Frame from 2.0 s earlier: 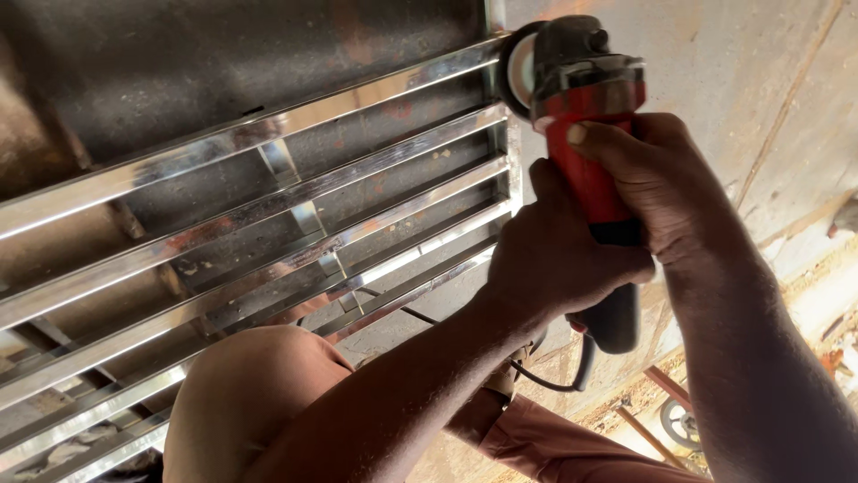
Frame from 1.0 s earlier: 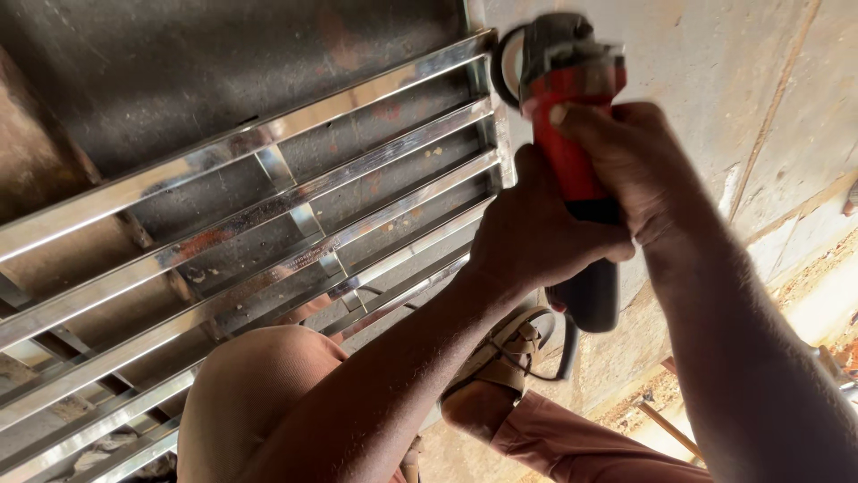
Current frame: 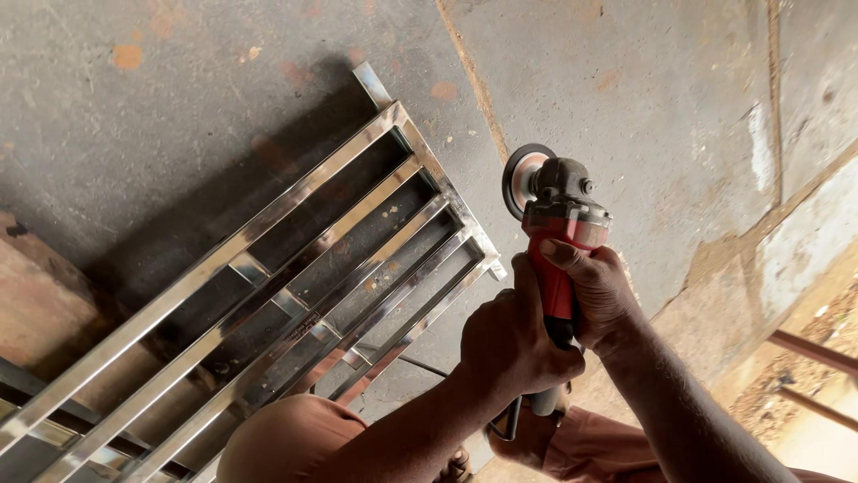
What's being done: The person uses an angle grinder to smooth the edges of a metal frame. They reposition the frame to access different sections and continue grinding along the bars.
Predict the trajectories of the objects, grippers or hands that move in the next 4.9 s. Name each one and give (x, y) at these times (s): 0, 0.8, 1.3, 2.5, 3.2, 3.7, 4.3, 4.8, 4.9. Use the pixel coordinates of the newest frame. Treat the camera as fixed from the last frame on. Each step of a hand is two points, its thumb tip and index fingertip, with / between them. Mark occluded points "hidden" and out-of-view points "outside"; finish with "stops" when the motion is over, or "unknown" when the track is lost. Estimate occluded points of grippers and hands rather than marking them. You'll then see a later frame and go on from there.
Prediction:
red and black angle grinder: (556, 262) (503, 229) (473, 168) (470, 170) (473, 167) (467, 177) (517, 199) stops
left hand: (564, 354)/(526, 270) (566, 307)/(482, 229) (534, 241)/(469, 187) (530, 244)/(464, 200) (529, 244)/(466, 203) (528, 237)/(471, 199) (595, 298)/(524, 256) stops
right hand: (550, 242)/(539, 233) (474, 242)/(490, 225) (452, 197)/(464, 165) (443, 195)/(459, 161) (441, 189)/(455, 153) (436, 192)/(446, 157) (501, 204)/(509, 188) (489, 195)/(500, 188) (486, 194)/(497, 184)

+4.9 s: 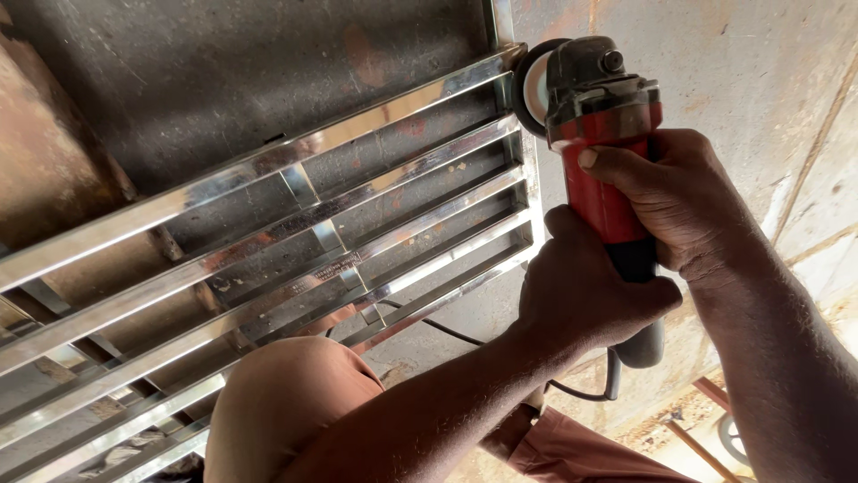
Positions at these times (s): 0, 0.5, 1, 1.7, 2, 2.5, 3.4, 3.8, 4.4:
red and black angle grinder: (605, 177) (600, 172) (604, 169) (601, 160) (608, 158) (671, 270) (726, 267) (697, 259) (354, 471)
left hand: (671, 296)/(586, 236) (669, 290)/(593, 231) (672, 289)/(595, 232) (669, 275)/(594, 219) (667, 275)/(585, 212) (655, 404)/(608, 307) (653, 391)/(624, 331) (618, 378)/(573, 311) outside
right hand: (586, 155)/(585, 151) (578, 154)/(577, 152) (578, 145)/(580, 148) (576, 136)/(578, 143) (585, 123)/(572, 115) (667, 259)/(655, 251) (752, 301)/(715, 217) (741, 290)/(716, 210) outside

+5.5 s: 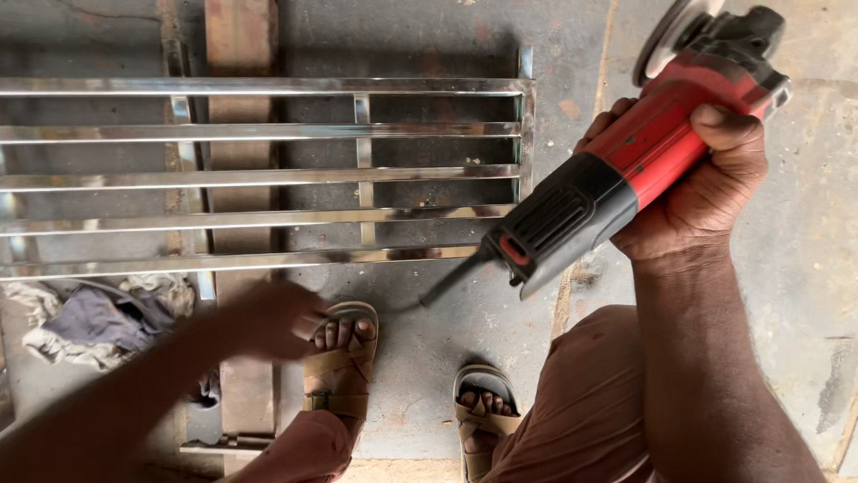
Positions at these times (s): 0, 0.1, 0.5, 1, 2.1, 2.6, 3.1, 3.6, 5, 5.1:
red and black angle grinder: (650, 148) (649, 148) (652, 161) (692, 195) (587, 230) (563, 222) stops
shiny steel barred frame: (268, 177) (268, 177) (268, 177) (348, 189) (340, 180) (330, 175) (322, 180) (328, 183) (339, 184) (340, 185)
left hand: (322, 353)/(336, 316) (260, 332)/(265, 306) (229, 386)/(210, 371) (459, 201)/(444, 133) (442, 222)/(384, 234) (452, 226)/(390, 235) (454, 229)/(393, 234) stops
right hand: (693, 124)/(657, 81) (705, 119)/(666, 82) (662, 131)/(681, 93) (679, 186)/(704, 136) (561, 200)/(560, 199) (533, 193)/(542, 198) (528, 193)/(538, 194) stops

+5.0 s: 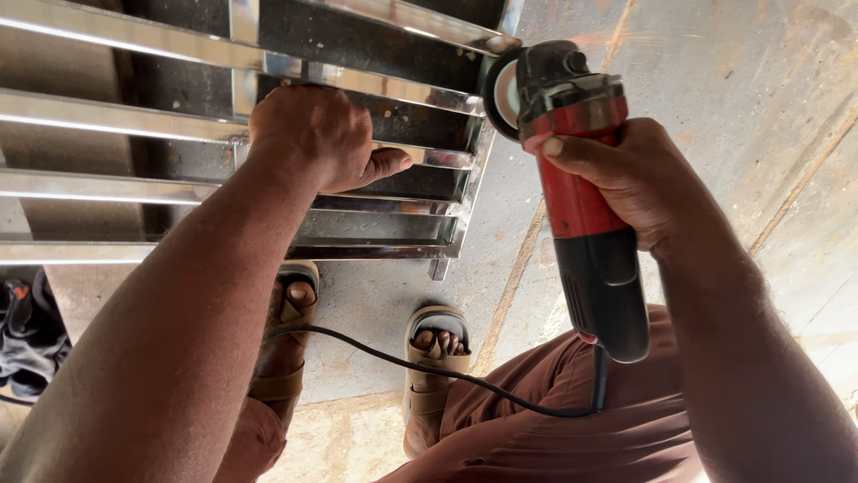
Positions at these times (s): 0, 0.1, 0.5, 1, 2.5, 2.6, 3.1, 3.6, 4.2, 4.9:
red and black angle grinder: (579, 188) (580, 190) (582, 185) (576, 180) (592, 175) (601, 175) (663, 132) (586, 178) stops
shiny steel barred frame: (239, 131) (241, 132) (245, 133) (241, 139) (253, 138) (252, 143) (254, 137) (251, 130) (234, 128) (246, 129)
right hand: (547, 149)/(540, 138) (548, 151)/(538, 138) (550, 148)/(542, 136) (544, 147)/(542, 140) (565, 141)/(559, 133) (583, 137)/(568, 129) (671, 112)/(664, 51) (556, 150)/(559, 137) (548, 151)/(548, 136) (549, 153)/(550, 139)

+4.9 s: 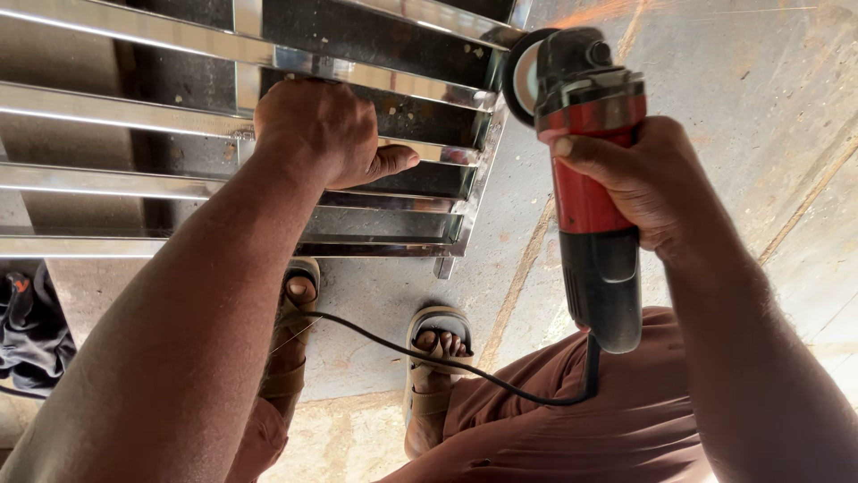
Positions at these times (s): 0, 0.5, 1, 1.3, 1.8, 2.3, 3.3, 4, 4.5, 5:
red and black angle grinder: (593, 180) (593, 184) (594, 174) (599, 177) (590, 170) (659, 163) (520, 82) (515, 37) (523, 28) (519, 27)
shiny steel barred frame: (244, 126) (245, 127) (247, 121) (246, 119) (250, 121) (223, 103) outside stops
left hand: (408, 163)/(316, 160) (411, 162)/(317, 158) (409, 160)/(315, 156) (409, 159)/(315, 155) (412, 155)/(319, 148) (401, 143)/(310, 143) (417, 185)/(401, 131) (516, 154)/(467, 95) (519, 156)/(467, 96) (521, 158)/(462, 106)
right hand: (558, 152)/(559, 136) (555, 159)/(560, 143) (560, 149)/(560, 136) (565, 149)/(560, 132) (562, 146)/(557, 132) (650, 116)/(626, 108) (521, 23)/(523, 35) (489, 2)/(499, 37) outside/(506, 28) outside/(501, 27)

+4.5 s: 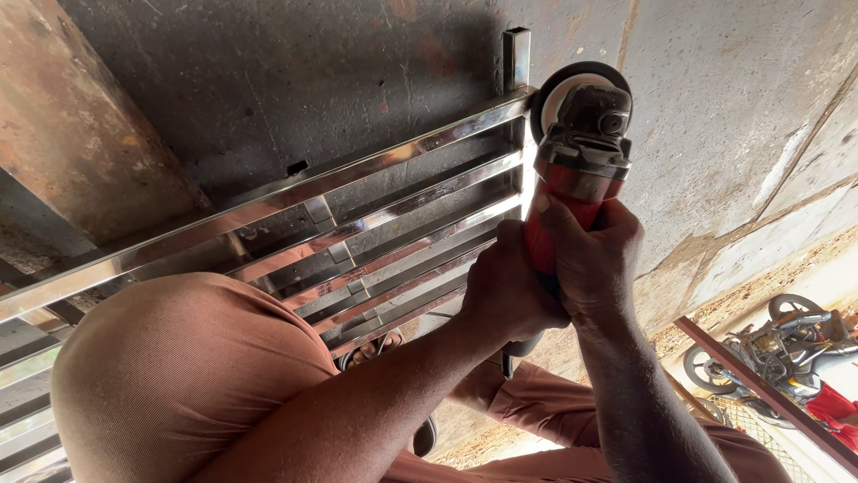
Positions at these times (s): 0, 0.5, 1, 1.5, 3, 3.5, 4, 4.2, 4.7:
red and black angle grinder: (570, 199) (566, 194) (574, 218) (567, 215) (574, 207) (578, 202) (583, 228) (565, 216) (571, 211)
left hand: (577, 319)/(525, 237) (579, 320)/(520, 237) (592, 332)/(539, 260) (599, 333)/(535, 256) (597, 336)/(533, 258) (597, 337)/(539, 256) (588, 345)/(540, 266) (591, 342)/(536, 263) (591, 339)/(531, 260)
right hand: (548, 203)/(555, 201) (537, 203)/(551, 201) (579, 217)/(570, 221) (564, 214)/(561, 218) (563, 202)/(562, 204) (567, 198)/(565, 201) (588, 214)/(576, 218) (571, 214)/(561, 220) (565, 207)/(561, 210)

